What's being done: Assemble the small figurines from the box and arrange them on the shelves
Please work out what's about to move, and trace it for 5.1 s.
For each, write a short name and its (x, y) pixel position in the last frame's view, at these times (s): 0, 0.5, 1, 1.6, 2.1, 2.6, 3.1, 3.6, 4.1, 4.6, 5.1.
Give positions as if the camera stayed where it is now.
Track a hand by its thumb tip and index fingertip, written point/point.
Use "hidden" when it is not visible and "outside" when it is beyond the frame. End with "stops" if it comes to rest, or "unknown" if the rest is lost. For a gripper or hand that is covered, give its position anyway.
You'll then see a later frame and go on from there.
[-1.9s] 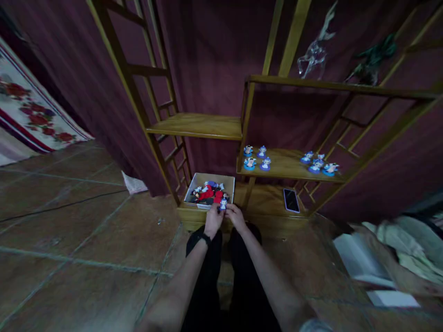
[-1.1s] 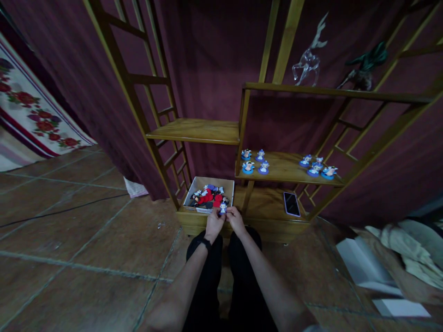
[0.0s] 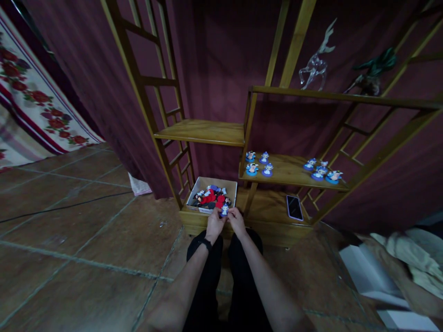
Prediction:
small purple and white figurine on a round base: (224, 211) (227, 210) (230, 211) (236, 211) (292, 169) (287, 162) (283, 158) (283, 159) (283, 167) (284, 162) (278, 158)
right hand: (229, 214)/(228, 213) (230, 213)/(228, 209) (229, 213)/(230, 209) (235, 214)/(237, 210) (289, 172)/(293, 167) (284, 164)/(287, 162) (281, 160)/(284, 159) (280, 160)/(285, 160) (280, 169)/(283, 168) (280, 163)/(285, 163) (275, 160)/(280, 160)

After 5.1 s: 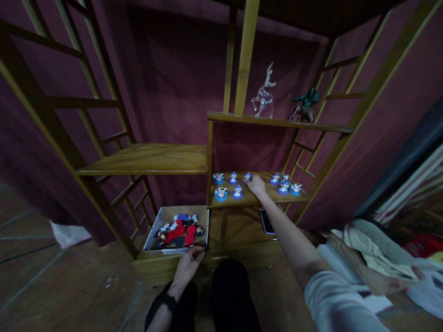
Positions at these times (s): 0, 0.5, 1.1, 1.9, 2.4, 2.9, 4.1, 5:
small purple and white figurine on a round base: (183, 217) (183, 217) (183, 217) (183, 217) (180, 220) (174, 219) (188, 220) (190, 221)
left hand: (203, 254)/(203, 251) (192, 253)/(193, 249) (162, 227)/(159, 221) (164, 219)/(162, 216) (173, 220)/(171, 216) (169, 221)/(167, 216) (182, 221)/(180, 217) (180, 217)/(181, 219)
right hand: (244, 180)/(249, 179) (247, 212)/(244, 206) (195, 222)/(192, 222) (186, 217)/(183, 217) (187, 217)/(182, 214) (188, 221)/(187, 217) (190, 215)/(192, 213) (185, 214)/(189, 215)

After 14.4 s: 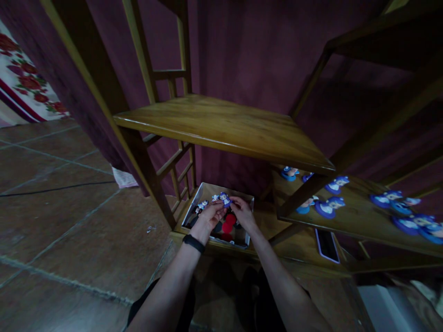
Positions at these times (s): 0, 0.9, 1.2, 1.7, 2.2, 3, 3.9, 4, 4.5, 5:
small purple and white figurine on a round base: (225, 200) (226, 199) (227, 201) (233, 199) (234, 199) (230, 198) stops
left hand: (225, 206)/(222, 202) (225, 204)/(223, 201) (228, 205)/(224, 201) (232, 208)/(229, 199) (234, 205)/(230, 199) (228, 204)/(227, 199) (228, 201)/(228, 203) stops

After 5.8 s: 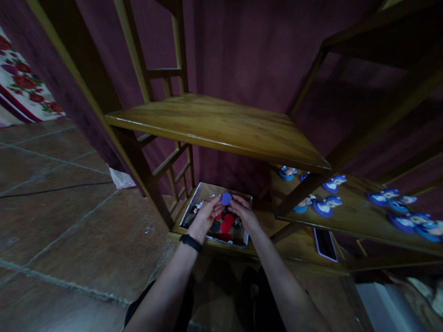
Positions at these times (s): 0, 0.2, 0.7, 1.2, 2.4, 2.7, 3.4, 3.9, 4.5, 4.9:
right hand: (232, 201)/(229, 197) (231, 203)/(230, 197) (226, 211)/(225, 200) (224, 211)/(223, 204) (230, 203)/(227, 201) (230, 204)/(229, 202) (230, 204)/(228, 202) (231, 203)/(230, 200) (230, 201)/(227, 200) (232, 198)/(227, 200)

